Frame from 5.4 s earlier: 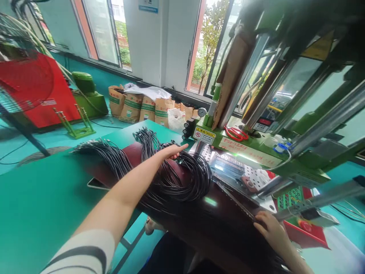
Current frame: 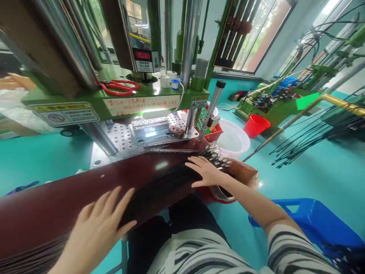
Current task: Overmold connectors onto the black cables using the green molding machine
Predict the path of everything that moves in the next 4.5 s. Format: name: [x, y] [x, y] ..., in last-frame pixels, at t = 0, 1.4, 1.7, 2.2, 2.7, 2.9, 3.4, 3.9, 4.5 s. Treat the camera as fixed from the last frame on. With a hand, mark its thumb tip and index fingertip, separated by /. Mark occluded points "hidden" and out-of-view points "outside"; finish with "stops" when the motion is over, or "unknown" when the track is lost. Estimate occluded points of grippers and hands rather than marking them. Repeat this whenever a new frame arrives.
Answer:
small bunch of black cables with metal connectors: hidden [180, 144] [198, 155] [202, 145] [205, 146] [205, 147] [205, 146] [207, 146] [215, 151]
left hand: [133, 217]/[134, 192] [170, 158]/[165, 158] [184, 170]/[180, 174] [201, 147]/[198, 153] [203, 148]/[196, 156] [202, 148]/[196, 158] [201, 148]/[198, 156] [201, 148]/[196, 157] [212, 154]/[212, 160]
right hand: [193, 185]/[186, 164] [191, 174]/[185, 168] [205, 140]/[200, 135] [211, 141]/[208, 145] [217, 141]/[216, 141] [215, 139]/[213, 138] [216, 140]/[214, 138] [223, 138]/[217, 138] [227, 142]/[221, 142]

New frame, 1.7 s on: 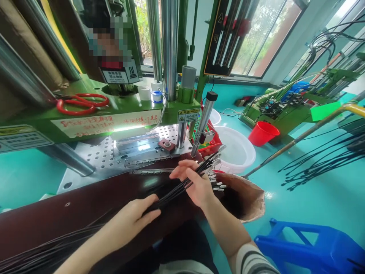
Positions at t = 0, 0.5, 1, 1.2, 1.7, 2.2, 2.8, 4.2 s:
small bunch of black cables with metal connectors: [180, 187] [187, 172] [191, 174] [191, 174] [192, 172] [194, 173] [205, 179] [126, 189]
metal connector fixture bar: [151, 171] [151, 171] [151, 171] [151, 171] [151, 171] [151, 171] [151, 171] [160, 168]
left hand: [160, 207]/[157, 211] [185, 176]/[182, 183] [187, 178]/[179, 187] [187, 177]/[179, 189] [187, 176]/[183, 184] [186, 176]/[180, 187] [200, 184]/[200, 191] [130, 177]/[134, 182]
right hand: [187, 170]/[182, 162] [200, 167]/[196, 170] [206, 169]/[206, 167] [204, 165]/[202, 163] [206, 166]/[204, 163] [215, 163]/[208, 162] [220, 167]/[213, 167] [181, 167]/[176, 165]

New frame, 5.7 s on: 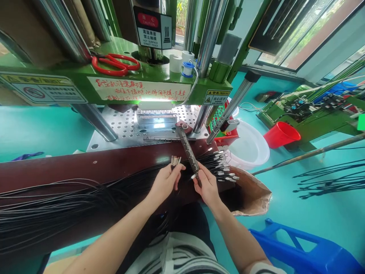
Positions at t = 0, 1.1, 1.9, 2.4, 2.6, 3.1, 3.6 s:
metal connector fixture bar: [189, 152] [188, 153] [184, 153] [184, 155] [182, 155] [183, 154] [181, 156]
left hand: [183, 166]/[184, 172] [184, 162]/[179, 167] [182, 163]/[178, 168] [181, 160]/[176, 165] [179, 160]/[173, 166] [164, 151]/[166, 156] [172, 155]/[170, 162]

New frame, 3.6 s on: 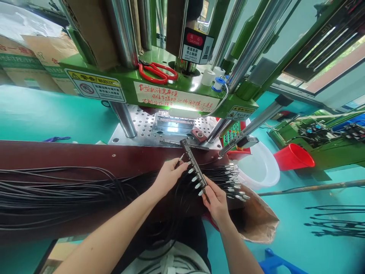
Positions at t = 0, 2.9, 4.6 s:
small bunch of black cables with metal connectors: [184, 180] [182, 139] [182, 141]
metal connector fixture bar: [194, 165] [178, 125] hidden
left hand: [188, 163]/[184, 170] [177, 126]/[174, 127] [171, 122]/[172, 121]
right hand: [205, 185]/[202, 176] [187, 124]/[187, 129] unknown

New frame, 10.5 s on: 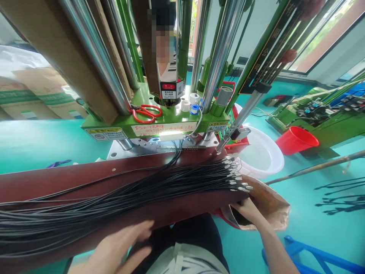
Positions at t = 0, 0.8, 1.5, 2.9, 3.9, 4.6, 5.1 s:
small bunch of black cables with metal connectors: hidden [201, 158] [244, 177] [249, 175] [190, 177] [201, 191] [206, 190]
metal connector fixture bar: [176, 148] hidden hidden hidden [182, 149] [209, 165] [208, 164]
right hand: [231, 198]/[229, 192] [222, 227]/[210, 204] [246, 177]/[238, 164] [254, 168]/[248, 165] [202, 152]/[196, 149] [219, 185]/[213, 176] [221, 184]/[213, 175]

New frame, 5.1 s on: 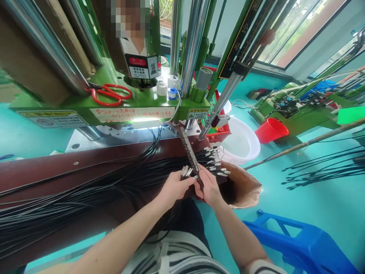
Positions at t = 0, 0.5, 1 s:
small bunch of black cables with metal connectors: [184, 177] [175, 170] [184, 172]
left hand: [197, 177]/[191, 182] [186, 166]/[184, 171] [193, 172]/[187, 176]

